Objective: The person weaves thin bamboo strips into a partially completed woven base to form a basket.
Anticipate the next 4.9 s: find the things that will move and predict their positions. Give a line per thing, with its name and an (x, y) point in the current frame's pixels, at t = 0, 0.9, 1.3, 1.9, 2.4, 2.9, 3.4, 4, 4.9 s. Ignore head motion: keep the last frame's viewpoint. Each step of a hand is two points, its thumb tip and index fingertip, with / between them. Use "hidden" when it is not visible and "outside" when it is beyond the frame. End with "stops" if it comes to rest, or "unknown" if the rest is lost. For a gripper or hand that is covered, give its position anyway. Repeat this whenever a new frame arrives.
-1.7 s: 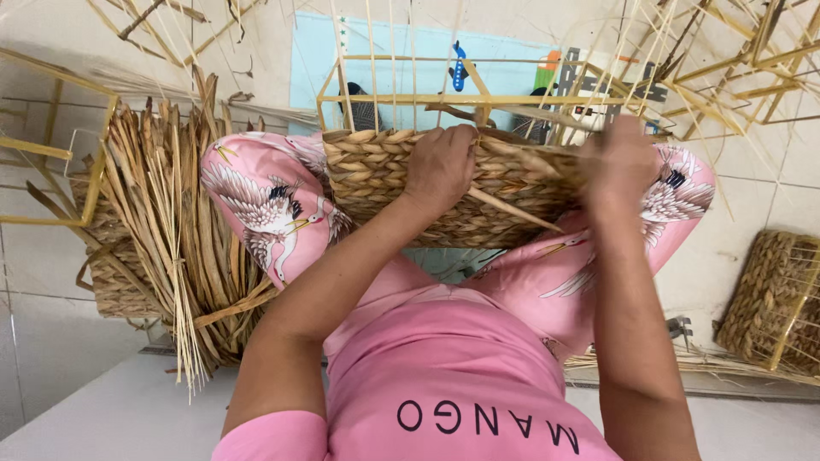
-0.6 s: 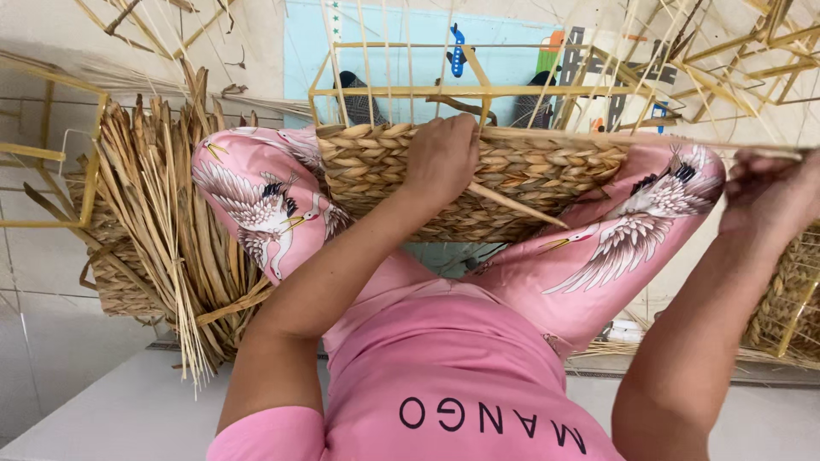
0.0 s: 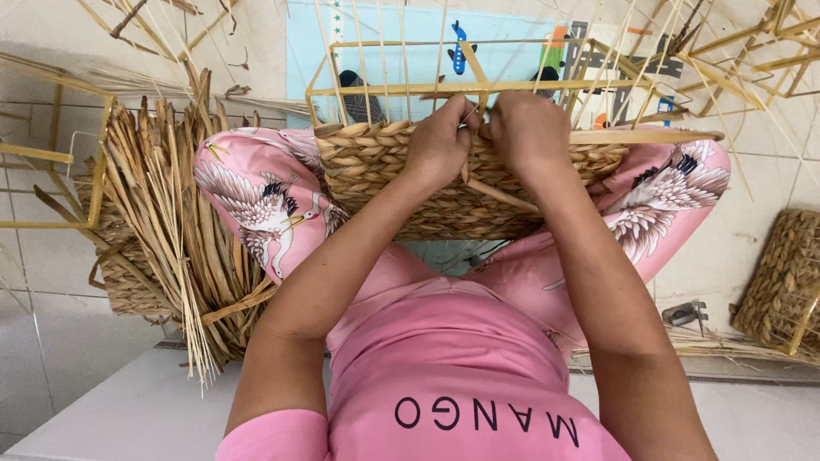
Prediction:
partly woven basket on a yellow frame: (464, 164) (464, 165) (453, 168) (457, 163) (461, 162) (457, 160) (444, 153) (446, 162) (442, 162)
short dried weaving strand: (502, 196) (502, 196) (502, 196) (613, 74) (561, 81) (556, 130) (523, 134) (521, 141) (604, 159)
long dried weaving strand: (615, 136) (605, 150) (552, 146) (608, 139) (585, 153) (540, 154) (511, 151) (526, 164) (538, 223)
left hand: (464, 132)/(468, 125) (471, 148)/(475, 136) (479, 146)/(486, 135) (486, 120)/(479, 117) (480, 119)/(478, 107) (487, 122)/(484, 128) (455, 114)/(450, 118) (461, 115)/(462, 109) (468, 139)/(470, 133)
right hand: (499, 113)/(505, 116) (511, 157)/(505, 147) (581, 172)/(607, 134) (520, 118)/(522, 118) (493, 152)/(493, 147) (591, 132)/(644, 96) (559, 154)/(567, 135) (588, 143)/(598, 117) (496, 124)/(487, 110)

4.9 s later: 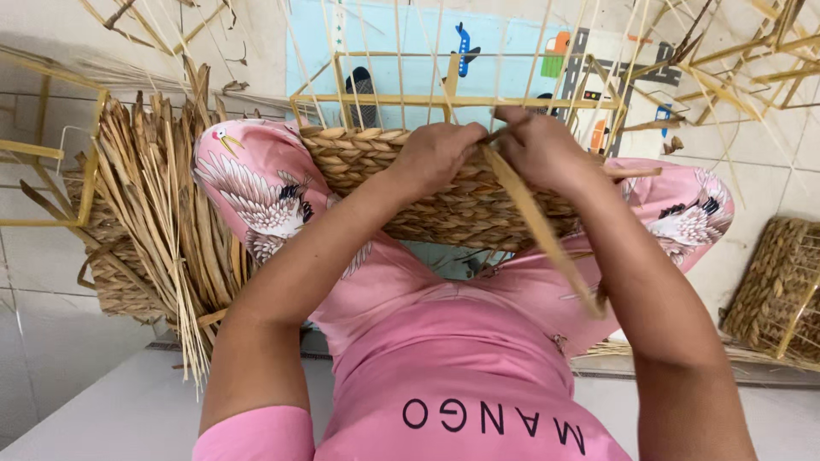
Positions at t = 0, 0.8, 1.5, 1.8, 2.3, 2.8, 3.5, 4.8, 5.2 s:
short dried weaving strand: (621, 172) (544, 200) (506, 171) (579, 92) (592, 116) (545, 148) (567, 156) (546, 170) (553, 165)
long dried weaving strand: (545, 230) (583, 146) (521, 151) (616, 165) (615, 166) (532, 166) (506, 333) (677, 174) (663, 151)
left hand: (475, 145)/(477, 138) (486, 150)/(490, 143) (489, 146)/(502, 130) (503, 136)/(500, 127) (507, 132)/(510, 125) (507, 132)/(503, 125) (519, 144)/(517, 136) (527, 148)/(526, 141) (528, 125)/(529, 80)
right hand: (504, 130)/(495, 115) (694, 131)/(714, 93) (511, 198)/(528, 175) (518, 145)/(529, 146) (525, 164)/(524, 160) (561, 166)/(570, 161) (595, 104)/(579, 96) (548, 137)/(558, 136) (571, 153)/(579, 152)

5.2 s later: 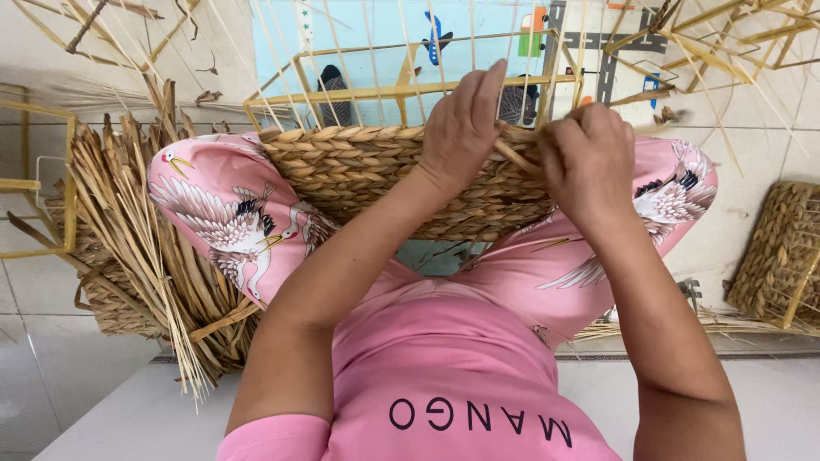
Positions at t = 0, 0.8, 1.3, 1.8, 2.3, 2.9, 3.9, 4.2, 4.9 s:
partly woven basket on a yellow frame: (410, 161) (409, 162) (410, 164) (419, 159) (412, 152) (438, 138) (423, 155) (380, 173) (389, 179)
short dried weaving strand: (515, 156) (527, 151) (546, 119) (593, 117) (561, 124) (584, 119) (533, 136) (463, 154) (520, 143)
long dried weaving strand: (641, 131) (539, 133) (520, 150) (560, 140) (560, 140) (560, 140) hidden hidden hidden
wide dried weaving strand: hidden hidden hidden hidden hidden hidden (160, 180) (210, 182) (385, 186)
left hand: (499, 113)/(494, 68) (512, 131)/(516, 121) (516, 132)/(510, 127) (525, 133)/(532, 124) (505, 126)/(511, 114) (180, 245)/(178, 243) (179, 204)/(174, 206) outside (225, 187)/(223, 169)
right hand: (543, 140)/(550, 138) (545, 166)/(560, 163) (542, 123)/(533, 101) (586, 154)/(586, 123) (591, 138)/(599, 133) (593, 125)/(602, 117) (536, 158)/(543, 149) (455, 177)/(456, 181) (556, 193)/(561, 186)

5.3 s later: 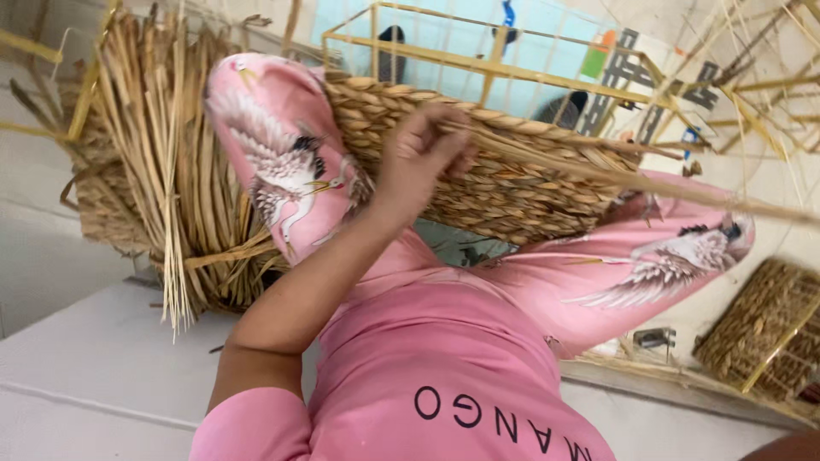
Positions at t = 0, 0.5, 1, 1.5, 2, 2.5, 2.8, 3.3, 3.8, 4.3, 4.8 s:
partly woven basket on a yellow frame: (480, 147) (480, 147) (494, 152) (501, 150) (490, 151) (491, 155) (495, 153) (486, 151) (494, 152) stops
short dried weaving strand: (653, 150) (653, 150) (653, 150) (653, 150) (685, 160) (681, 163) (735, 162) (707, 162) (719, 162) (668, 181) (643, 172)
wide dried weaving strand: (615, 179) (693, 232) (741, 223) (712, 228) (706, 213) (694, 208) (600, 245) (648, 242) (649, 239) (619, 194) (748, 137)
left hand: (456, 131)/(455, 118) (615, 190)/(617, 167) (585, 170)/(580, 168) (611, 129)/(633, 107) (604, 151)/(607, 147) (613, 149)/(613, 143) (602, 153)/(613, 142) (612, 156)/(624, 138) (626, 146)/(632, 141) (630, 157)/(634, 155) (640, 159)/(637, 148)
right hand: (680, 228)/(702, 206) (637, 207)/(646, 191) (608, 163)/(618, 144) (626, 186)/(639, 182) (618, 201)/(637, 192) (788, 201)/(779, 175) (628, 159)/(628, 136) outside (658, 179)/(664, 186) (621, 216)/(638, 210) (636, 181)/(652, 178)

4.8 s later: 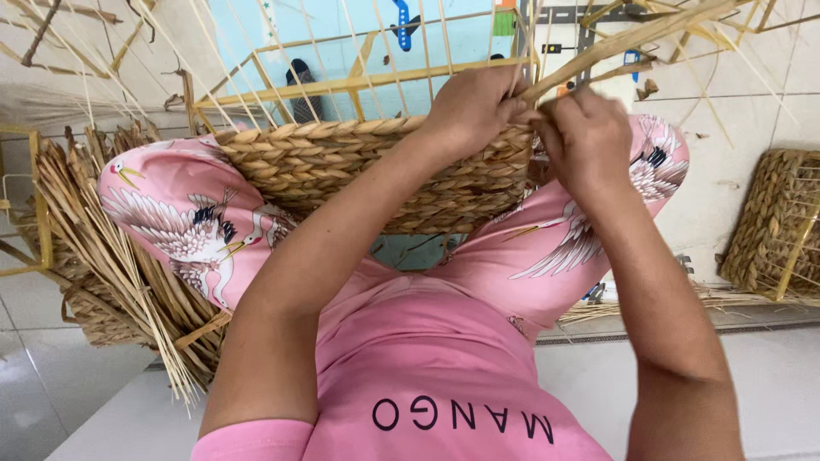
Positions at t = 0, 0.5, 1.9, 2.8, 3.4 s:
short dried weaving strand: (528, 118) (525, 129) (537, 137) stops
wide dried weaving strand: (615, 45) (610, 70) (627, 43) (594, 144) (489, 146)
left hand: (529, 103)/(523, 94) (518, 113)/(518, 99) (516, 103)/(510, 88) (517, 121)/(525, 79) (503, 111)/(502, 88)
right hand: (529, 127)/(541, 120) (534, 98)/(542, 87) (546, 94)/(556, 71) (582, 50)/(584, 44) (645, 25)/(640, 1)

